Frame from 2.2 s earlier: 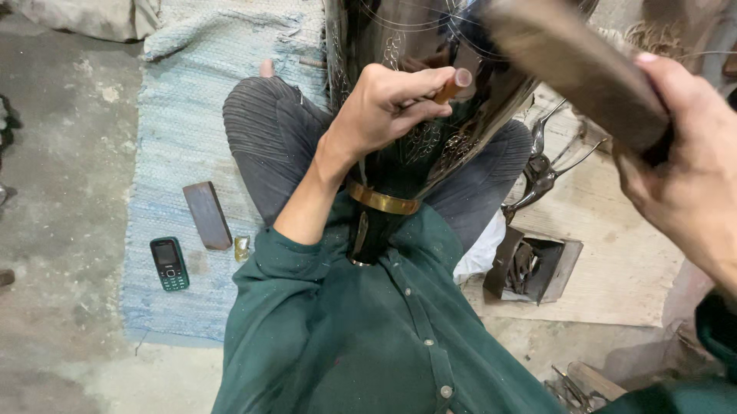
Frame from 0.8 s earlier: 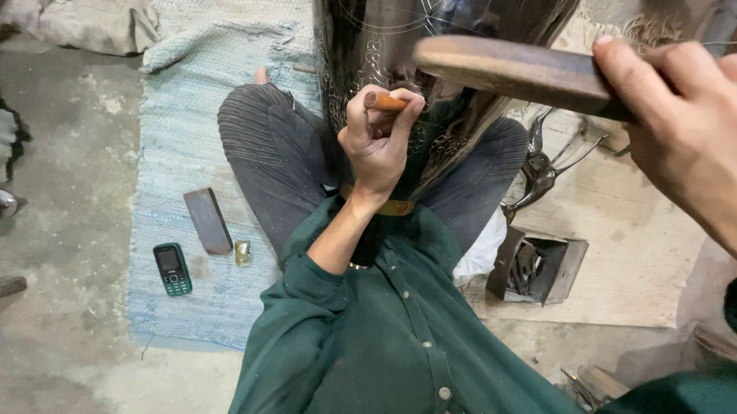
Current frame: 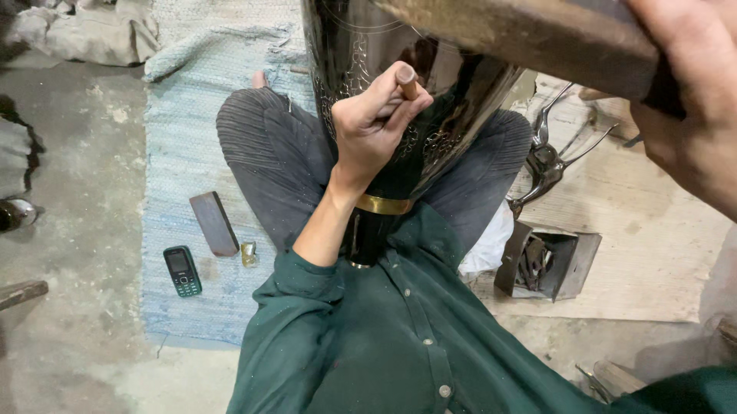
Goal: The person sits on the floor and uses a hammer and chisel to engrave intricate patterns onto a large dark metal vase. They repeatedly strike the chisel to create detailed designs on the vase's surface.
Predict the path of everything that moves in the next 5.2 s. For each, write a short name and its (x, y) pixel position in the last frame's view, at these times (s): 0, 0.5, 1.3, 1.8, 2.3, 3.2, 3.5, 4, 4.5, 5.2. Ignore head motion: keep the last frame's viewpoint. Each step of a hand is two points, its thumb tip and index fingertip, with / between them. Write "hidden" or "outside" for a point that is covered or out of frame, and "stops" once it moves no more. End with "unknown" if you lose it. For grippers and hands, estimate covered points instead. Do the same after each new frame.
orange-handled chisel: (409, 84) (414, 86) (389, 89) hidden hidden hidden hidden hidden (286, 108) (340, 114)
flat wooden mallet: (547, 37) (543, 54) (566, 51) (514, 82) (484, 77) (425, 114) (395, 119) (392, 136) (642, 74) (485, 177)
left hand: (425, 97)/(413, 76) (425, 99)/(419, 74) (410, 95)/(397, 67) (413, 97)/(403, 77) (410, 103)/(397, 88) (390, 124)/(386, 113) (389, 126)/(379, 118) (400, 125)/(392, 110) (317, 101)/(293, 93) (364, 122)/(349, 107)
right hand: (631, 76)/(617, 27) (640, 103)/(630, 31) (632, 107)/(631, 51) (606, 104)/(582, 53) (608, 79)/(559, 26) (514, 90)/(449, 44) (507, 97)/(449, 49) (550, 109)/(483, 63) (600, 131)/(636, 105) (470, 199)/(500, 175)

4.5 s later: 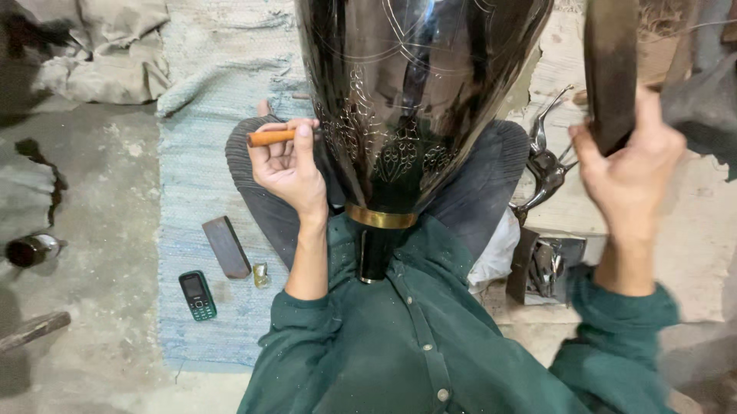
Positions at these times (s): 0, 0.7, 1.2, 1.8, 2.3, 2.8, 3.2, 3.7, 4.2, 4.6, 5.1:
orange-handled chisel: (276, 137) (327, 138) (367, 117) (492, 73) (498, 84) (517, 110) (517, 127) (508, 138) (502, 145) (461, 76) (460, 77)
flat wooden mallet: (611, 71) (483, 184) (480, 185) (512, 154) (636, 109) (567, 150) (561, 178) (523, 191) (556, 217) (539, 174) (604, 95)
left hand: (304, 128)/(282, 123) (350, 143)/(335, 131) (389, 131)/(377, 110) (482, 98)/(507, 56) (485, 108)/(517, 65) (495, 122)/(542, 95) (495, 138)/(539, 118) (479, 147)/(526, 133) (472, 146)/(521, 136) (474, 97)/(482, 62) (462, 94)/(471, 57)
right hand: (580, 130)/(610, 101) (470, 207)/(497, 180) (472, 211)/(496, 183) (502, 192)/(523, 166) (591, 149)/(626, 116) (575, 184)/(599, 158) (545, 203)/(571, 190) (516, 222)/(541, 203) (522, 219)/(548, 212) (525, 209)/(549, 180) (606, 154)/(638, 98)

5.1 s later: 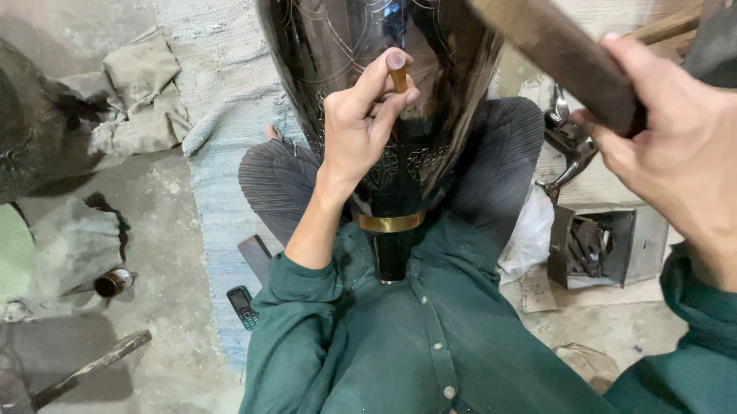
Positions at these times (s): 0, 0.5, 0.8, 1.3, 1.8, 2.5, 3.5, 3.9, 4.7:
orange-handled chisel: (398, 74) (381, 92) hidden hidden hidden (432, 80) (461, 128) (459, 133) (387, 94)
flat wooden mallet: (567, 58) (477, 36) (488, 61) (433, 93) (433, 103) (507, 122) (577, 168) (577, 179) (512, 131)
left hand: (409, 89)/(402, 52) (398, 95)/(385, 78) (401, 101)/(384, 105) (390, 114)/(383, 111) (398, 114)/(386, 105) (431, 103)/(446, 54) (441, 139)/(482, 112) (439, 148)/(478, 119) (403, 103)/(390, 72)
right hand: (588, 124)/(602, 55) (594, 20)/outside (588, 24)/outside (586, 79)/(524, 27) (596, 92)/(533, 46) (539, 174)/(542, 118) (532, 196)/(560, 174) (528, 201)/(555, 179) (534, 175)/(547, 138)

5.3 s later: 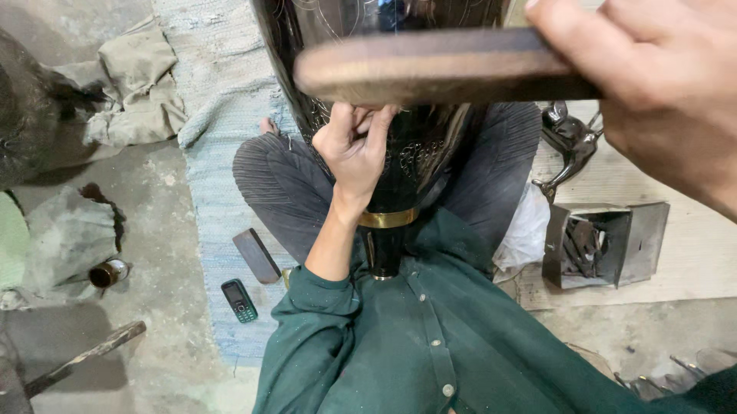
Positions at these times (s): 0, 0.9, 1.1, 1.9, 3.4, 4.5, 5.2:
orange-handled chisel: hidden hidden hidden (405, 84) (407, 100) (421, 89) (458, 108)
flat wooden mallet: (461, 69) (442, 106) (424, 109) (560, 85) (535, 95) (558, 80) (585, 153)
left hand: (389, 104)/(373, 89) (380, 121)/(373, 113) (383, 121)/(375, 114) (410, 101)/(405, 64) (411, 106)/(409, 78) (425, 109)/(421, 80) (444, 123)/(473, 92)
right hand: (603, 41)/(549, 8) (550, 88)/(495, 40) (548, 91)/(485, 43) (549, 139)/(578, 126) (625, 123)/(618, 77) (617, 130)/(621, 86) (568, 189)/(589, 170)

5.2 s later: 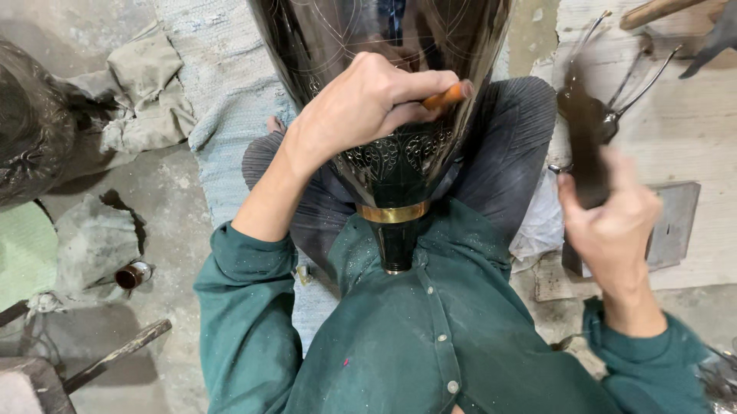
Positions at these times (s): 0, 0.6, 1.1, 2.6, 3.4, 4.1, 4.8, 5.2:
orange-handled chisel: (446, 98) (452, 120) (336, 65) (407, 77) (374, 77) (380, 85) (370, 150) (366, 131)
flat wooden mallet: (585, 138) (551, 180) (566, 154) (569, 4) (528, 49) outside (411, 106) (404, 116)
left hand: (433, 114)/(460, 80) (434, 135)/(467, 109) (375, 80)/(359, 44) (413, 99)/(408, 68) (393, 96)/(368, 57) (392, 101)/(372, 66) (388, 122)/(373, 120) (395, 124)/(385, 122)
right hand: (568, 176)/(589, 156) (528, 197)/(548, 187) (519, 196)/(545, 178) (632, 74)/(614, 27) (623, 65)/(591, 22) (605, 29)/outside (542, 47)/(477, 32) (559, 70)/(486, 49)

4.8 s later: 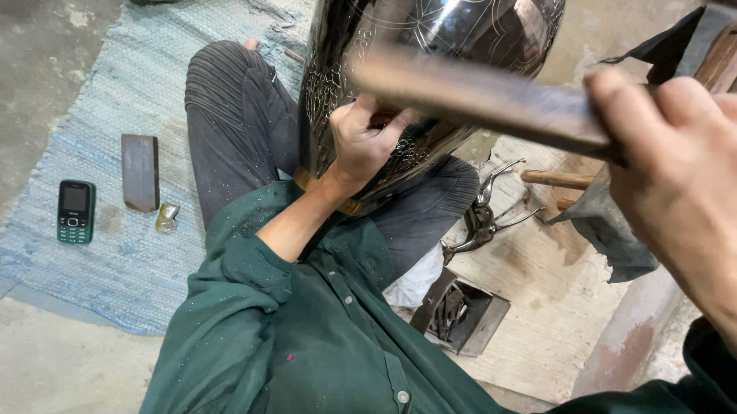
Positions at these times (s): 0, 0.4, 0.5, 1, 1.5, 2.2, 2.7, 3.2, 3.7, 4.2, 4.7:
orange-handled chisel: (380, 118) (391, 100) (394, 95) (409, 70) (463, 91) (451, 90) (412, 85) (429, 98) (430, 92) (431, 86) (452, 95)
flat wooden mallet: (495, 101) (476, 106) (492, 123) (556, 122) (545, 155) (588, 121) (529, 96) (525, 117) (522, 149) (569, 117) (572, 134)
left hand: (413, 108)/(406, 96) (410, 114)/(406, 106) (408, 114)/(406, 104) (425, 86)/(422, 65) (450, 113)/(488, 80) (442, 108)/(468, 73) (422, 101)/(421, 73) (428, 114)/(438, 77) (425, 114)/(436, 93) (434, 103)/(445, 67) (442, 114)/(463, 79)
right hand: (616, 121)/(608, 83) (612, 141)/(592, 98) (609, 155)/(588, 99) (577, 186)/(591, 156) (526, 193)/(551, 177) (574, 173)/(595, 143) (595, 153)/(598, 94) (585, 160)/(596, 113) (589, 181)/(596, 151) (589, 163)/(602, 137) (573, 175)/(588, 150)

